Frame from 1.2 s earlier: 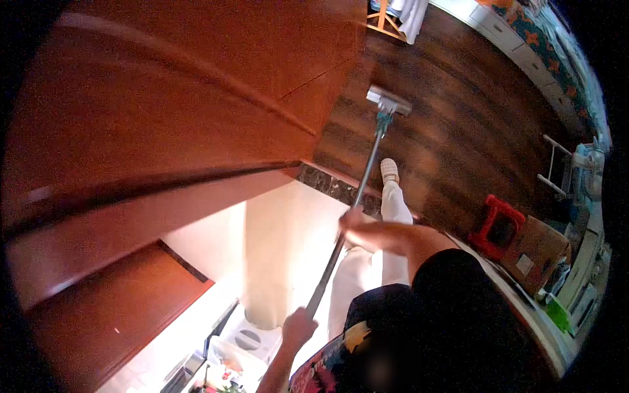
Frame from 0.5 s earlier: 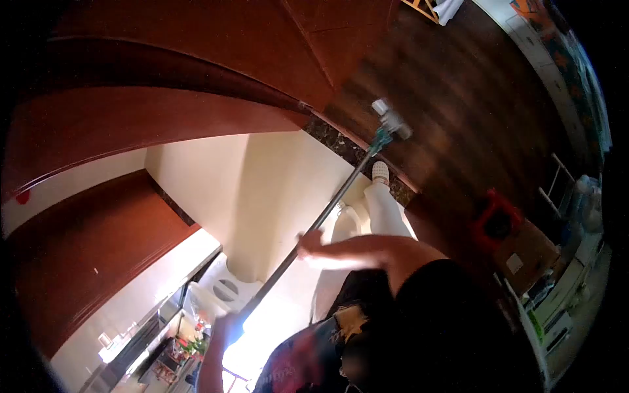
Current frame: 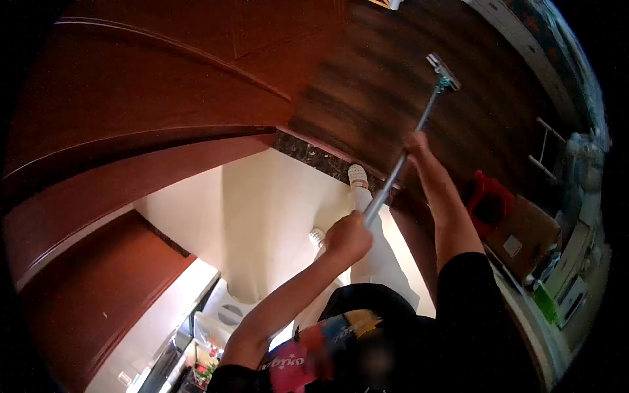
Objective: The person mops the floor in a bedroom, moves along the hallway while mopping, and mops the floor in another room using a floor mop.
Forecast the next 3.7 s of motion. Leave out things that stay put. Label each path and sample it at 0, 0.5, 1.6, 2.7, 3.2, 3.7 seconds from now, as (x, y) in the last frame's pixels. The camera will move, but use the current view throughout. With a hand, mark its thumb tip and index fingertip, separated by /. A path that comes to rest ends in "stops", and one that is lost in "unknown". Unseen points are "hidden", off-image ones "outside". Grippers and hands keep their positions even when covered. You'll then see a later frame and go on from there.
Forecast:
floor mop with gray pole and teal joint: (421, 125) (282, 265) (395, 195) (452, 194) (377, 235) (253, 285)
left hand: (362, 233)/(356, 227) (227, 367)/(219, 362) (296, 276)/(294, 268) (377, 264)/(374, 257) (263, 297)/(264, 295) (186, 375)/(183, 370)
right hand: (399, 140)/(399, 144) (262, 304)/(265, 297) (363, 207)/(365, 209) (428, 194)/(426, 197) (347, 217)/(348, 221) (240, 303)/(241, 301)

